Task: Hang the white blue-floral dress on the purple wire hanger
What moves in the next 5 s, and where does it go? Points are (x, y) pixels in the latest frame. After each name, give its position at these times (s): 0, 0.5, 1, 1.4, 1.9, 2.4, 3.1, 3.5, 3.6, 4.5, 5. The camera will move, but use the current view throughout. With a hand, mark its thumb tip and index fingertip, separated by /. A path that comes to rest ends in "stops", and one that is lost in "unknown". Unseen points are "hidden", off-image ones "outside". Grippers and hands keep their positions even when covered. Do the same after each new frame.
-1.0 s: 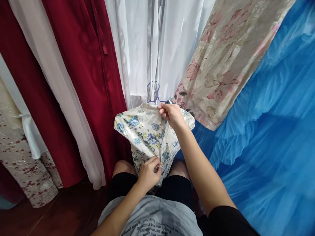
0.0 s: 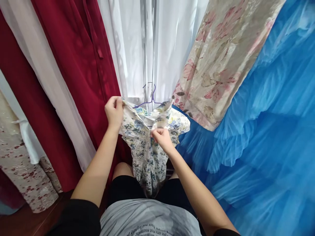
white blue-floral dress: (150, 143) (162, 153) (159, 170) (162, 170) (145, 149) (152, 148) (159, 143) (153, 145) (154, 146) (147, 145) (144, 145)
left hand: (120, 98)/(123, 102) (142, 138)/(142, 143) (169, 143)/(172, 141) (152, 168)/(147, 171) (121, 126)/(122, 125) (142, 112)/(138, 113) (129, 116)/(127, 116) (121, 125)/(121, 121) (120, 125)/(120, 121) unknown
right hand: (152, 130)/(152, 138) (183, 146)/(180, 151) (170, 146)/(158, 147) (171, 159)/(169, 156) (168, 124)/(162, 120) (181, 123)/(180, 115) unknown

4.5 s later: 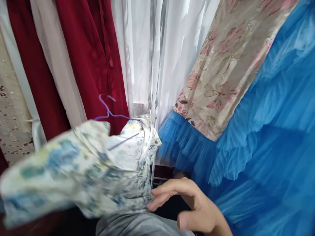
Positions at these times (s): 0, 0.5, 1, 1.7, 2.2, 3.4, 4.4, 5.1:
white blue-floral dress: (148, 151) (145, 150) (147, 150) (151, 149) (147, 147) (150, 157) (166, 171) (151, 153)
purple wire hanger: (151, 111) (150, 109) (147, 111) (141, 113) stops
right hand: (177, 230)/(153, 194) (170, 186)/(160, 183) (156, 167)/(155, 170) (153, 167)/(154, 173) (153, 119)/(153, 123) (161, 154)/(159, 156) (192, 140)/(194, 140) (168, 120)/(168, 121)

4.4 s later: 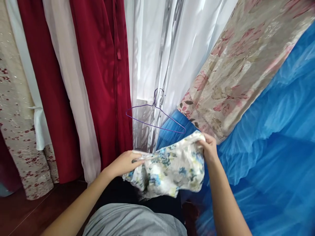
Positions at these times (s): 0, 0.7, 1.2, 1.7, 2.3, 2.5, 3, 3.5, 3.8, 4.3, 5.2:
white blue-floral dress: (167, 169) (153, 150) (150, 147) (148, 151) (130, 157) (156, 142) (157, 152) (153, 151) (157, 148) stops
purple wire hanger: (155, 113) (155, 113) (155, 113) (128, 104) (135, 123) (174, 106) (162, 112) (164, 109) stops
right hand: (196, 141)/(197, 141) (172, 118)/(172, 119) (178, 122)/(179, 125) (174, 114)/(165, 123) (171, 138)/(175, 130) (189, 127)/(194, 126) (185, 140)/(189, 134) (157, 161)/(156, 169) (159, 163)/(157, 170) (164, 113)/(162, 116) (159, 116)/(159, 123)

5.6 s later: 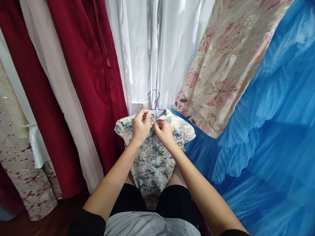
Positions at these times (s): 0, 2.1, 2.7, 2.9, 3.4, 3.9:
white blue-floral dress: (154, 151) (165, 181) (177, 192) (147, 156) (148, 160) (146, 162)
left hand: (150, 113)/(151, 114) (175, 154)/(175, 151) (141, 188)/(137, 185) (123, 145)/(124, 143) (123, 138)/(124, 138) (124, 136)/(117, 142)
right hand: (153, 124)/(154, 129) (175, 152)/(160, 154) (200, 194)/(193, 192) (163, 138)/(163, 136) (165, 135)/(167, 138) (165, 135)/(169, 140)

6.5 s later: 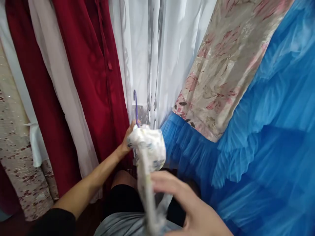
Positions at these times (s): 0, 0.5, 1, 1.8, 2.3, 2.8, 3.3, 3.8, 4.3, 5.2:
white blue-floral dress: hidden hidden (145, 152) (149, 151) (147, 149) (148, 156) (143, 150) (155, 162) (149, 185) (164, 197)
purple wire hanger: hidden hidden (148, 117) (142, 117) stops
right hand: outside/(155, 190) (159, 203)/(154, 184) (155, 162)/(156, 165) (152, 163)/(158, 171) (152, 116)/(157, 121) (149, 124)/(149, 130) (148, 145)/(147, 151) (164, 158)/(161, 161) (157, 159)/(147, 168) (173, 185)/(175, 188)

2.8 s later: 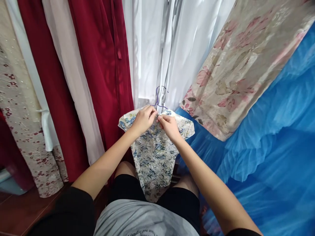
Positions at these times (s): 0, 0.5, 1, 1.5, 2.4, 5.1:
white blue-floral dress: (155, 147) (149, 142) (160, 154) (155, 175) (168, 187) (156, 137)
purple wire hanger: (158, 106) (158, 106) (158, 106) (158, 106) (158, 106) (173, 105)
left hand: (158, 112)/(158, 115) (118, 117)/(118, 120) (139, 144)/(139, 145) (160, 146)/(161, 148) (135, 158)/(131, 161) unknown
right hand: (158, 116)/(157, 122) (154, 137)/(153, 143) (168, 151)/(165, 154) (163, 152)/(152, 159) (179, 177)/(180, 180) (202, 115)/(201, 110)

